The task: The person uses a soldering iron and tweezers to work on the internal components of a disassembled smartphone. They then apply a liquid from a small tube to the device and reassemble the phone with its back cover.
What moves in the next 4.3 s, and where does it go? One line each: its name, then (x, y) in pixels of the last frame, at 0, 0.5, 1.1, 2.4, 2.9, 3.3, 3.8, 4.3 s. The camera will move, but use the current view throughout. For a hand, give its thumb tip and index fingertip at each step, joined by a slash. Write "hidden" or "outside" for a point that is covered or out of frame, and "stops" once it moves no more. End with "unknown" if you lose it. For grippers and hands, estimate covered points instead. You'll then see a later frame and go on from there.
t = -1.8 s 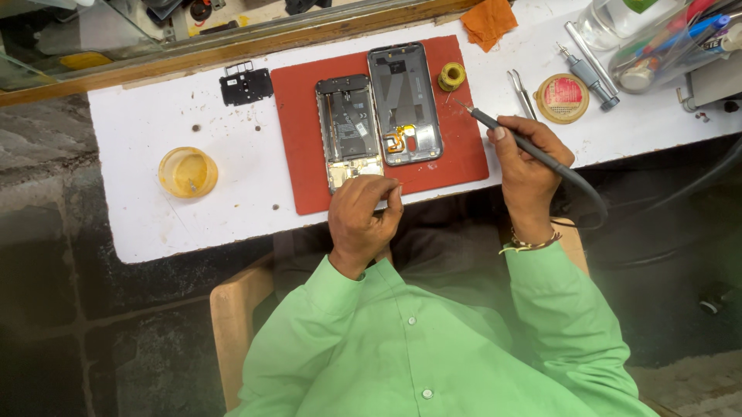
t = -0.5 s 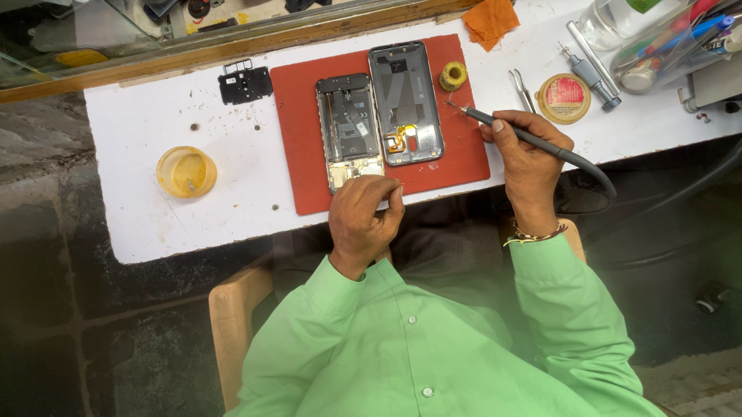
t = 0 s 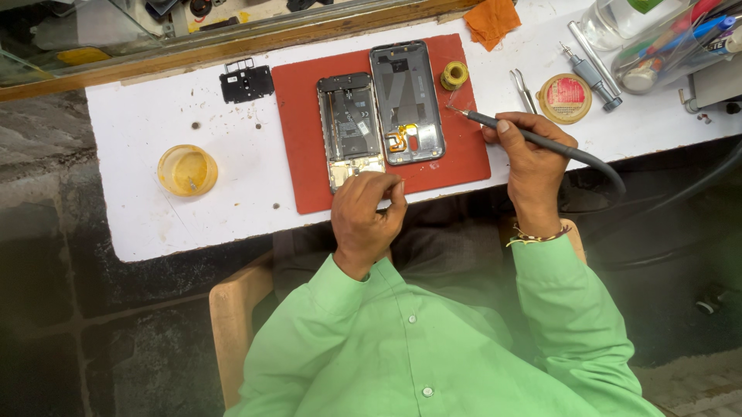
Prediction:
black soldering iron: (526, 136) (517, 210) (490, 237) (487, 235) (480, 235) (481, 235) (481, 236) (495, 239)
right hand: (502, 121)/(500, 116) (490, 197)/(492, 186) (458, 217)/(464, 204) (457, 214)/(463, 202) (452, 214)/(459, 204) (453, 215)/(459, 204) (454, 215)/(460, 204) (468, 218)/(474, 208)

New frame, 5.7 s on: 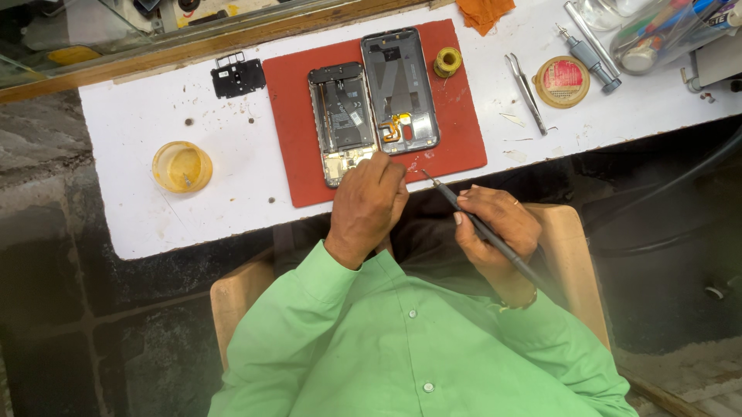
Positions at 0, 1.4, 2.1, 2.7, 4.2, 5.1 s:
black soldering iron: (483, 229) (476, 229) (478, 229) (504, 225) (467, 173) (525, 182)
grey phone back cover: (400, 91) (400, 91) (400, 91) (400, 91) (403, 93) (414, 102)
left hand: (401, 179)/(399, 176) (404, 171)/(393, 170) (404, 171)/(393, 171) (403, 174)/(397, 173) (385, 164)/(384, 157) (402, 169)/(400, 161)
right hand: (458, 210)/(463, 199) (449, 209)/(456, 197) (453, 209)/(459, 197) (479, 202)/(484, 189) (442, 143)/(440, 134) (493, 171)/(496, 151)

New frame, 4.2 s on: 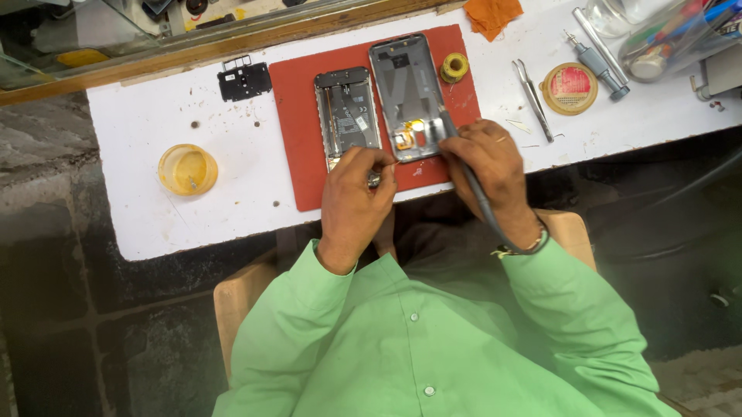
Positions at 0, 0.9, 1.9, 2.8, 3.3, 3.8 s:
black soldering iron: (472, 180) (531, 190) (545, 175) (541, 180) (532, 179) (528, 176)
left hand: (390, 169)/(389, 162) (407, 175)/(405, 166) stops
right hand: (447, 149)/(445, 140) (499, 178)/(502, 158) (500, 168)/(497, 155) (485, 179)/(483, 165) (480, 181)/(475, 169) (475, 177)/(470, 166)

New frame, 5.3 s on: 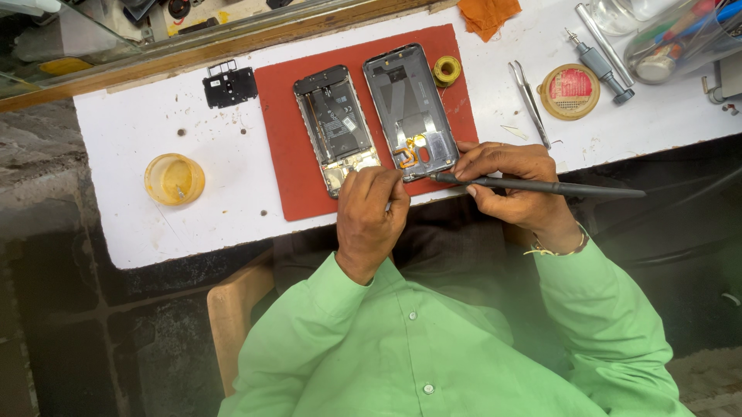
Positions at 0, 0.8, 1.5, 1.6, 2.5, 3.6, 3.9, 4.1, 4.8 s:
black soldering iron: (522, 184) (521, 182) (527, 177) (533, 167) (518, 138) stops
right hand: (471, 187)/(464, 176) (473, 185)/(465, 175) (475, 187)/(469, 176) (480, 180)/(473, 169) (480, 168)/(466, 156) stops

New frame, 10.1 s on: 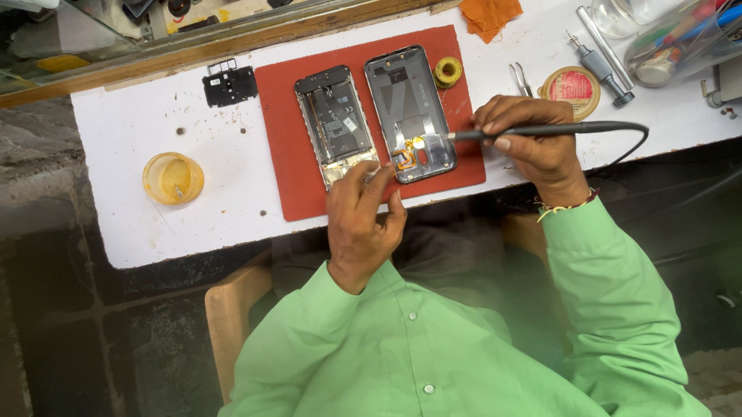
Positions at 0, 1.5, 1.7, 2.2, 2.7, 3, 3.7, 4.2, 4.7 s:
black soldering iron: (533, 130) (482, 205) (492, 192) (503, 182) stops
left hand: (397, 193)/(385, 163) (382, 180)/(382, 172) stops
right hand: (498, 143)/(491, 130) (439, 187)/(445, 170) (453, 188)/(449, 170) (453, 187)/(454, 175) (449, 191)/(450, 177) stops

